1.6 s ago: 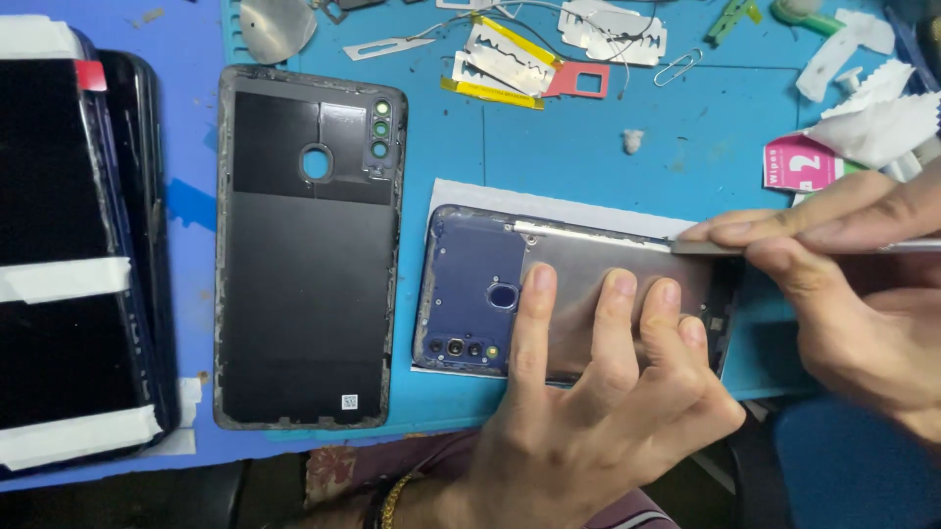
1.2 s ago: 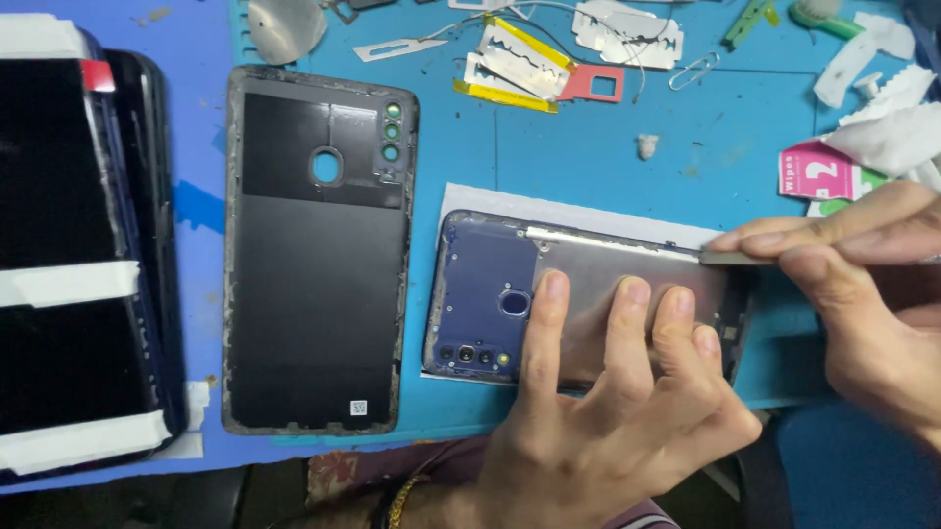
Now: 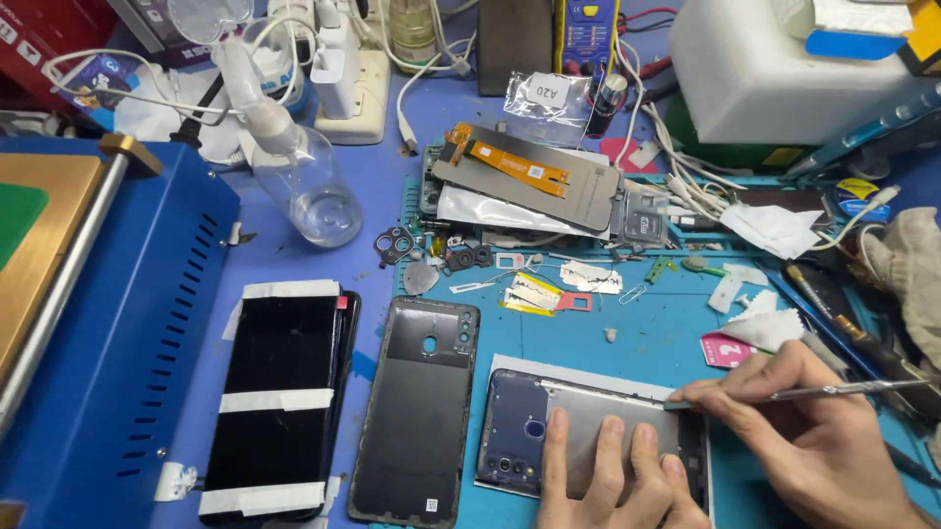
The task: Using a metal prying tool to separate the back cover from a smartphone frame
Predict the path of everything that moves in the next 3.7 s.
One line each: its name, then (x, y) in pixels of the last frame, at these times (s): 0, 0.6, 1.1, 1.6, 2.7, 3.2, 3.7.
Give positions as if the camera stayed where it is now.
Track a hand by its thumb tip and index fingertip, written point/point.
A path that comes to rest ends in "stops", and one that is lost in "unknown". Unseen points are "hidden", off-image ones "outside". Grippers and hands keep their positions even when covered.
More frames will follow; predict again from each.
metal prying tool: (823, 391) (822, 399) (788, 406) (785, 411) (807, 440) (805, 433) (776, 409)
left hand: (677, 467)/(676, 464) (673, 467)/(674, 472) (666, 460)/(663, 462) (669, 455)/(652, 459) stops
right hand: (708, 402)/(734, 407) (705, 405)/(726, 409) (706, 404)/(748, 393) (707, 396)/(687, 405) (748, 423)/(717, 422) (721, 417)/(693, 419) (697, 406)/(682, 411)

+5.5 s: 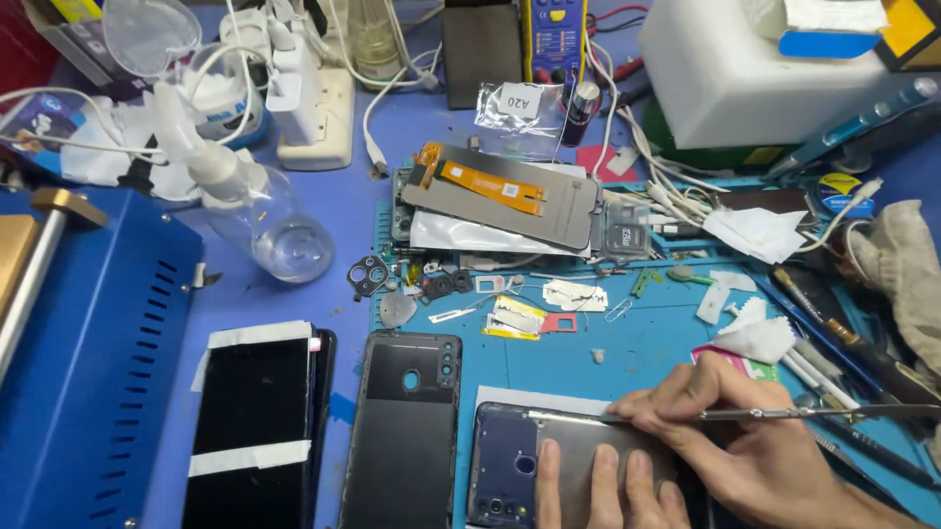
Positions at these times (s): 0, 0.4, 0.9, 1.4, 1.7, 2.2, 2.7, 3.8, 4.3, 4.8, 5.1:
metal prying tool: (765, 413) (801, 395) (804, 396) (782, 405) (789, 401) (770, 401) (770, 399) (766, 406) (739, 400) (767, 403) (774, 411)
left hand: (669, 489)/(637, 468) (679, 471)/(682, 471) (677, 466)/(685, 470) (673, 462)/(683, 467) (677, 468)/(684, 467) (676, 467)/(681, 466) (678, 463)/(684, 468) (680, 469)/(676, 475) (674, 462)/(659, 470) (677, 463)/(654, 471) (670, 457)/(649, 468)
right hand: (655, 421)/(683, 428) (666, 402)/(702, 413) (674, 402)/(701, 410) (668, 408)/(695, 414) (673, 405)/(702, 414) (662, 408)/(689, 411) (664, 410)/(689, 416) (666, 409)/(704, 411) (672, 410)/(710, 399) (683, 394)/(667, 400) (689, 399)/(674, 398)

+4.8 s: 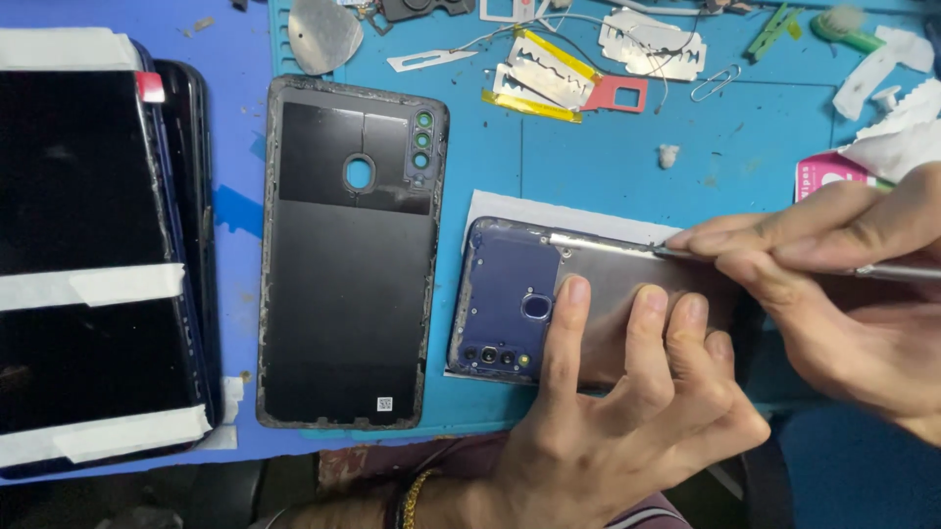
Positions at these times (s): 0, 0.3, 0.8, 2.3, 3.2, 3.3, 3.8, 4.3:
metal prying tool: (864, 270) (864, 280) (876, 310) (819, 273) (822, 267) (821, 279) (827, 273) (834, 269)
left hand: (733, 340)/(713, 354) (725, 333)/(707, 349) (723, 324)/(707, 356) (715, 334)/(692, 353) (701, 316)/(686, 353) (711, 330)/(686, 352) (709, 332)/(689, 356) (708, 324)/(694, 356)
right hand: (741, 249)/(708, 252) (743, 254)/(715, 250) (753, 267)/(715, 259) (742, 252)/(711, 249) (736, 247)/(714, 256) (752, 256)/(720, 252) (742, 251)/(729, 256) (729, 247)/(698, 248)

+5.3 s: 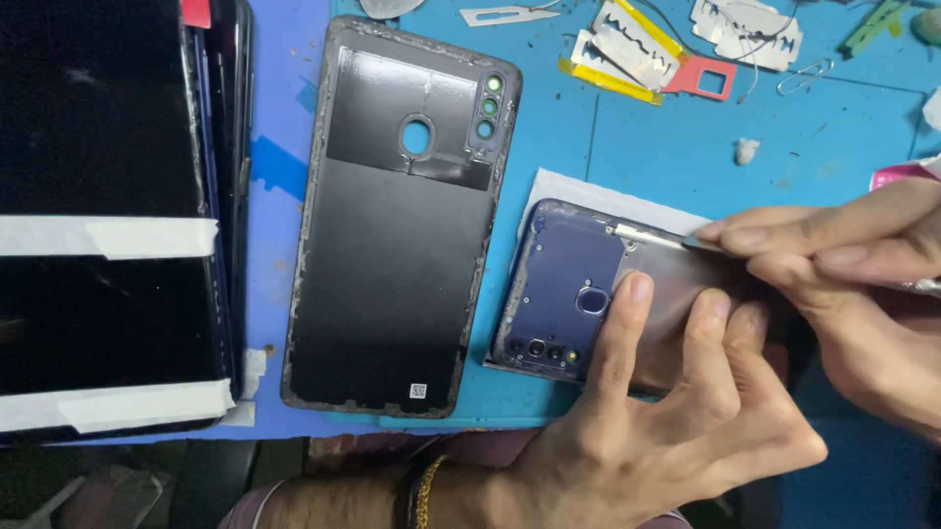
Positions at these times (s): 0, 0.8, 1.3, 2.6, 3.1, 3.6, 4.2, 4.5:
metal prying tool: (876, 281) (894, 297) (877, 301) (855, 281) (854, 281) (859, 288) (861, 278) (866, 282)
right hand: (783, 244)/(751, 251) (776, 256)/(733, 250) (776, 256)/(740, 250) (780, 254)/(748, 255) (777, 256)/(745, 251) (797, 266)/(759, 260) (756, 238)/(738, 252) (771, 253)/(741, 253)

